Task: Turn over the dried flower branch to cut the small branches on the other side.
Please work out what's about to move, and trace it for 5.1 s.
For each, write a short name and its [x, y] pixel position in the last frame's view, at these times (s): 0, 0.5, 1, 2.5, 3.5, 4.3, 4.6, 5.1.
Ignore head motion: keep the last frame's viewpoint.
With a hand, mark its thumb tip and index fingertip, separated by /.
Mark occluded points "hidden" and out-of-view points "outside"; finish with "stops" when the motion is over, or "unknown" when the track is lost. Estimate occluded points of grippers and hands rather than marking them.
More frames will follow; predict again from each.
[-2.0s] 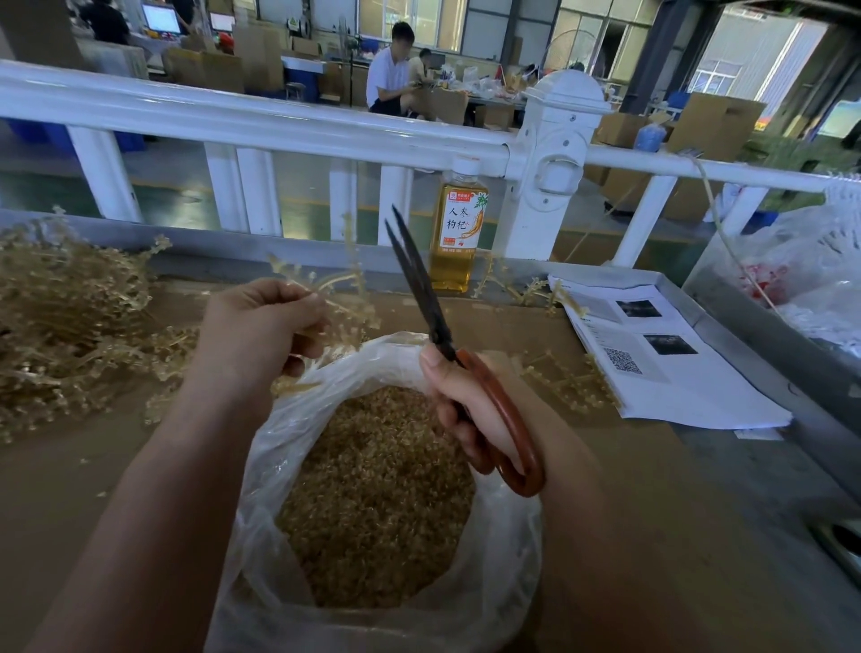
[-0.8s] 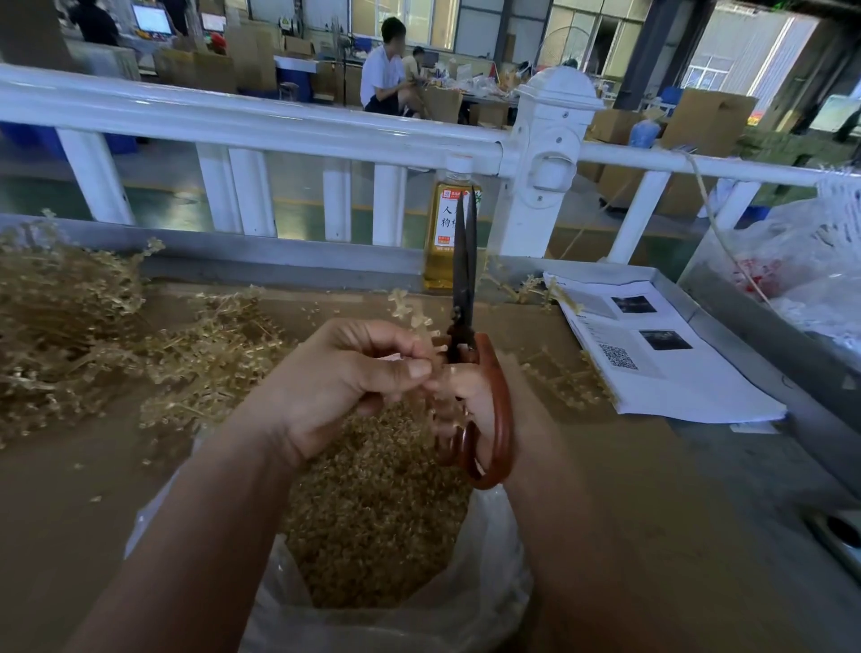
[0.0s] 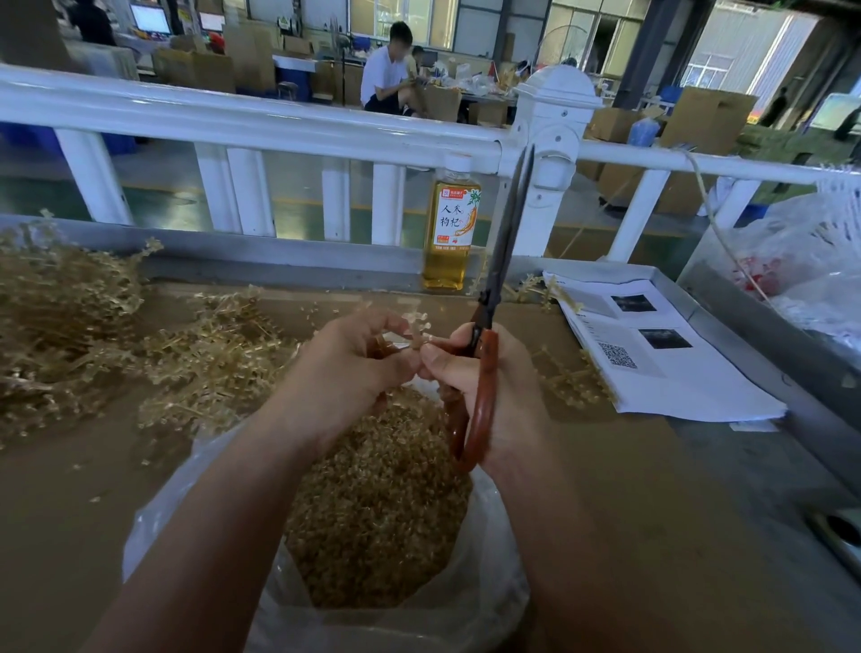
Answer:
red-handled scissors: [483, 327] [491, 324] [425, 376] [432, 383] [433, 377] [433, 369] stops
dried flower branch: [417, 339] [414, 338] [363, 318] [369, 320] [374, 321] [379, 324] [380, 324] [374, 316]
left hand: [421, 355]/[421, 342] [411, 336]/[414, 341] [353, 312]/[351, 316] [368, 318]/[367, 314] [364, 318]/[363, 317] [376, 324]/[375, 322] [377, 323]/[374, 320] [371, 304]/[367, 310]
right hand: [413, 350]/[446, 342] [417, 337]/[441, 339] [384, 363]/[393, 411] [393, 375]/[409, 407] [405, 383]/[406, 417] [399, 371]/[403, 406] [405, 367]/[409, 404] [389, 359]/[413, 401]

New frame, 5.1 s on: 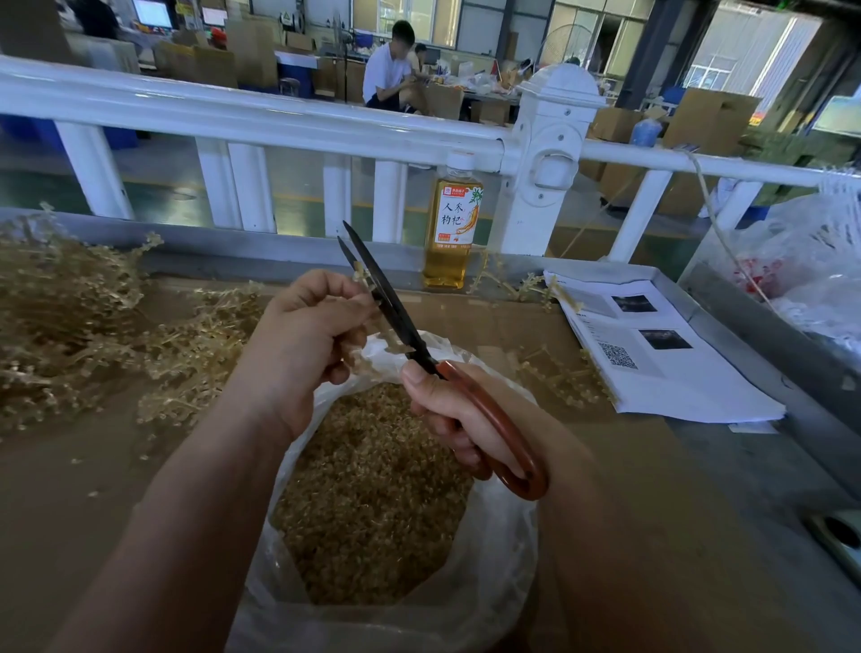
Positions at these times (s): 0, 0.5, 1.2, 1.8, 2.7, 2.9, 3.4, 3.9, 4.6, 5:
red-handled scissors: [432, 366] [428, 365] [429, 363] [426, 364] [425, 362] [423, 360] [460, 342] [478, 328] [535, 308] [517, 312]
dried flower branch: [373, 312] [381, 324] [375, 327] [366, 318] [385, 326] [383, 325] [375, 342] [408, 328] [456, 311] [442, 306]
left hand: [370, 300]/[366, 306] [376, 311]/[379, 312] [373, 308]/[374, 305] [367, 296]/[368, 301] [380, 298]/[383, 308] [377, 294]/[382, 305] [367, 300]/[367, 312] [415, 311]/[427, 252] [450, 361]/[442, 349] [423, 338]/[419, 337]
right hand: [387, 356]/[411, 398] [384, 355]/[401, 395] [397, 361]/[399, 401] [394, 360]/[397, 398] [394, 356]/[400, 405] [397, 360]/[387, 411] [413, 336]/[417, 388] [410, 354]/[424, 362] [458, 316]/[469, 327] [447, 316]/[453, 330]

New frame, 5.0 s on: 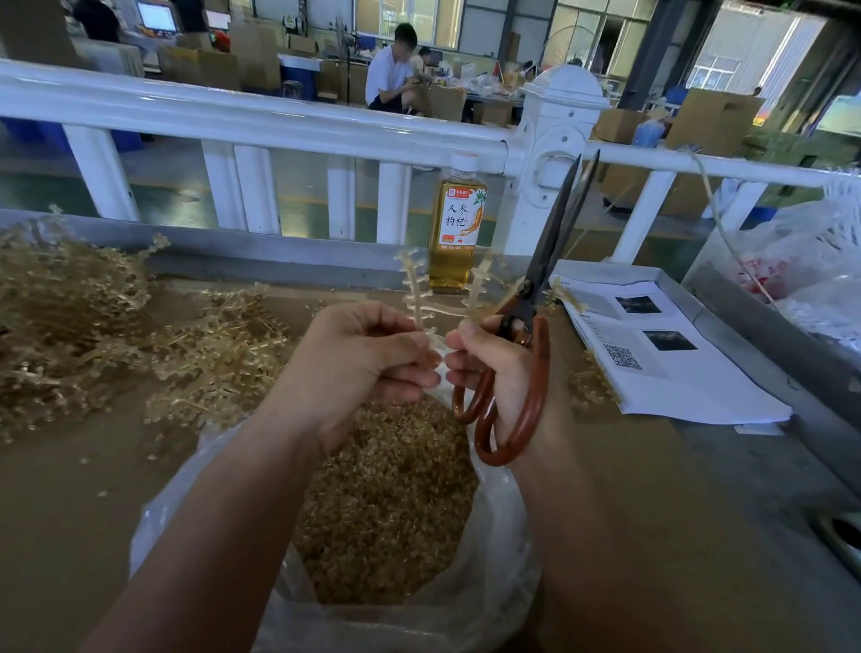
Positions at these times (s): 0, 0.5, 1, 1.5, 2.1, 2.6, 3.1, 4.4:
red-handled scissors: [522, 312] [484, 332] [413, 368] stops
dried flower branch: [447, 307] [352, 275] [307, 255] [321, 257] [355, 269] [356, 272] [357, 271] [364, 289]
left hand: [428, 338]/[424, 337] [356, 297]/[345, 290] [318, 265]/[319, 274] [326, 272]/[329, 281] [346, 284]/[348, 292] [346, 283]/[350, 293] [349, 283]/[351, 289] [347, 296]/[343, 294]
right hand: [452, 317]/[458, 331] [448, 305]/[435, 359] [389, 357]/[392, 407] [378, 366]/[383, 410] [369, 358]/[386, 411] [381, 365]/[398, 402] [374, 356]/[394, 392] [377, 365]/[389, 410]

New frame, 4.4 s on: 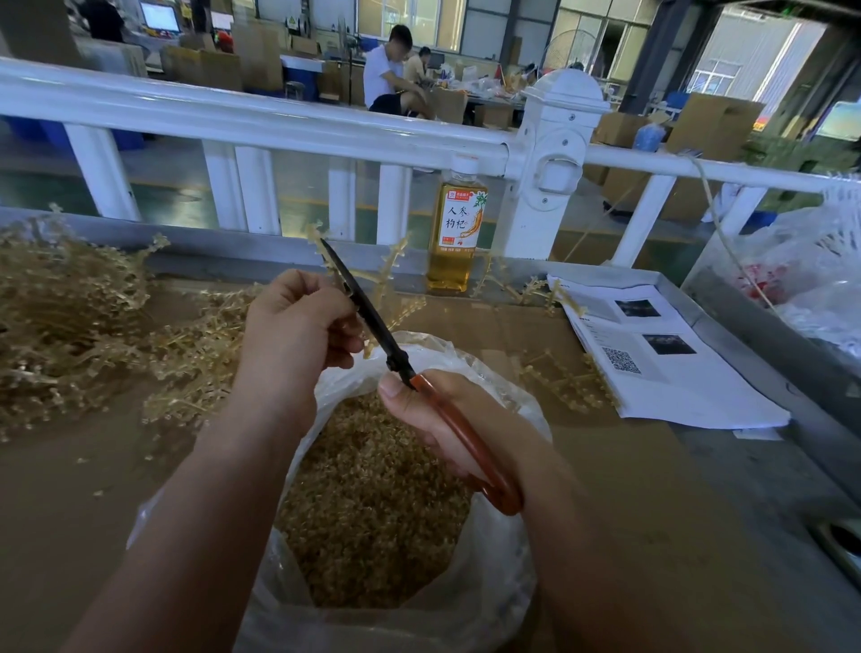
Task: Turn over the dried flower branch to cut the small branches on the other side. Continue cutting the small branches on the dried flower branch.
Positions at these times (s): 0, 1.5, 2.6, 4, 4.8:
red-handled scissors: [409, 376] [411, 376] [441, 360] [476, 336] [467, 342]
dried flower branch: [366, 294] [380, 305] [325, 291] [405, 349] [399, 358]
left hand: [348, 300]/[345, 298] [353, 303]/[359, 312] [310, 295]/[312, 297] [415, 374]/[422, 369] [411, 380]/[413, 365]
right hand: [379, 370]/[390, 415] [375, 369]/[386, 419] [400, 345]/[413, 394] [400, 357]/[438, 346] [400, 371]/[430, 357]

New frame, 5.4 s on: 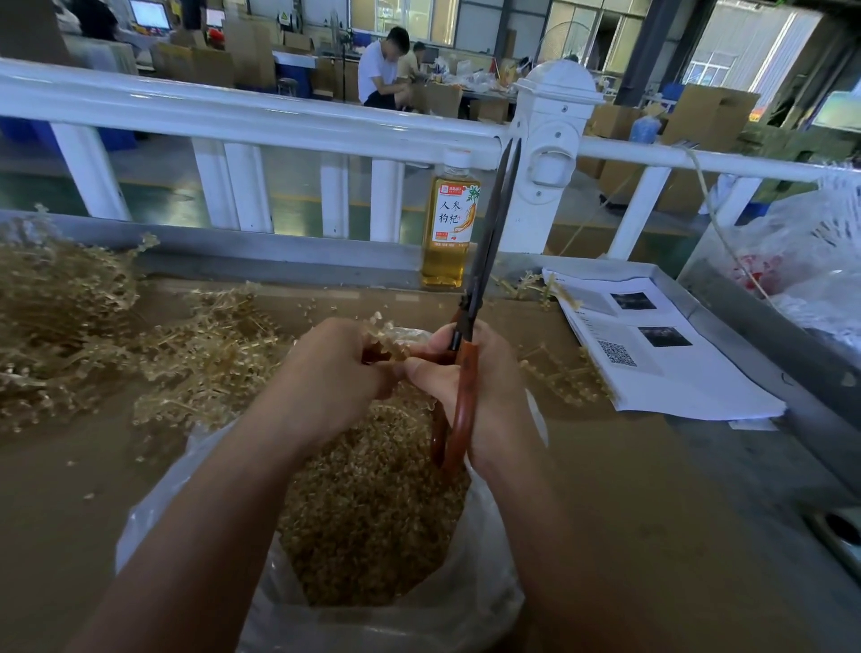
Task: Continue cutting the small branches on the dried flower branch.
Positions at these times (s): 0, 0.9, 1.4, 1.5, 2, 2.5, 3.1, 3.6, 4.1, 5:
red-handled scissors: [464, 331] [492, 316] [463, 340] [437, 355] [416, 385] [416, 384] [417, 381] [419, 380] [419, 373] [417, 372]
dried flower branch: [391, 350] [408, 328] [364, 311] [349, 308] [335, 313] [336, 313] [341, 317] [342, 316] [354, 329] [359, 340]
left hand: [407, 362]/[392, 385] [413, 336]/[416, 357] [375, 319]/[377, 338] [361, 314]/[370, 331] [339, 302]/[356, 321] [339, 308]/[352, 318] [350, 317]/[372, 323] [347, 313]/[374, 315] [363, 329]/[391, 332] [347, 328]/[360, 314]
right hand: [394, 359]/[423, 344] [418, 334]/[445, 334] [415, 324]/[425, 380] [393, 339]/[401, 388] [373, 381]/[397, 419] [372, 381]/[398, 416] [373, 379]/[403, 414] [372, 379]/[403, 407] [377, 365]/[406, 404] [369, 366]/[394, 404]

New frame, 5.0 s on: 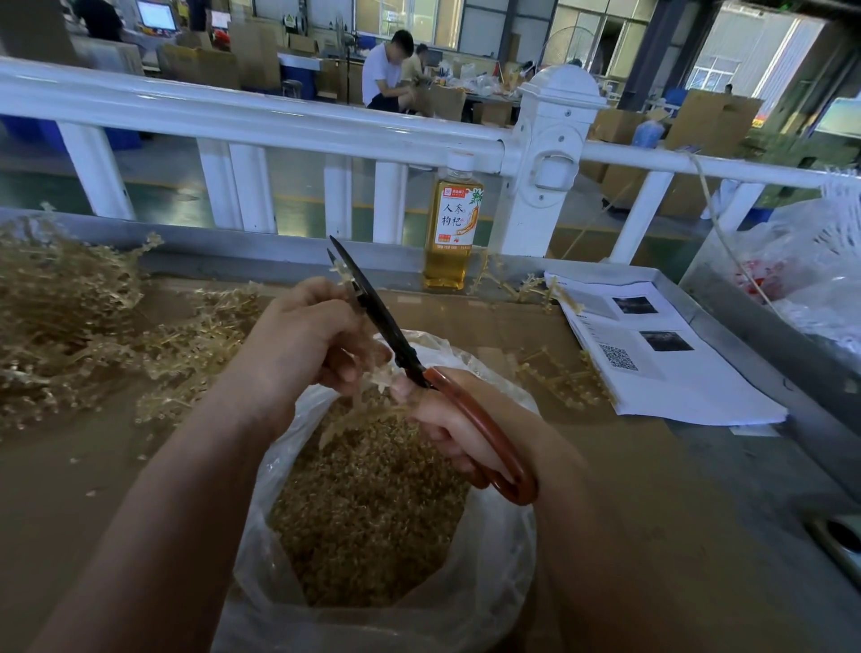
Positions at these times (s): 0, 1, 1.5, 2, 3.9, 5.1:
left hand: [352, 331]/[365, 317] [358, 309]/[365, 311] [360, 308]/[365, 309] [362, 306]/[367, 307] [361, 301]/[375, 315] [370, 309]/[384, 323]
right hand: [373, 369]/[398, 407] [370, 362]/[399, 416] [380, 360]/[390, 393] [380, 367]/[391, 402] [377, 366]/[392, 400] [385, 353]/[394, 401]

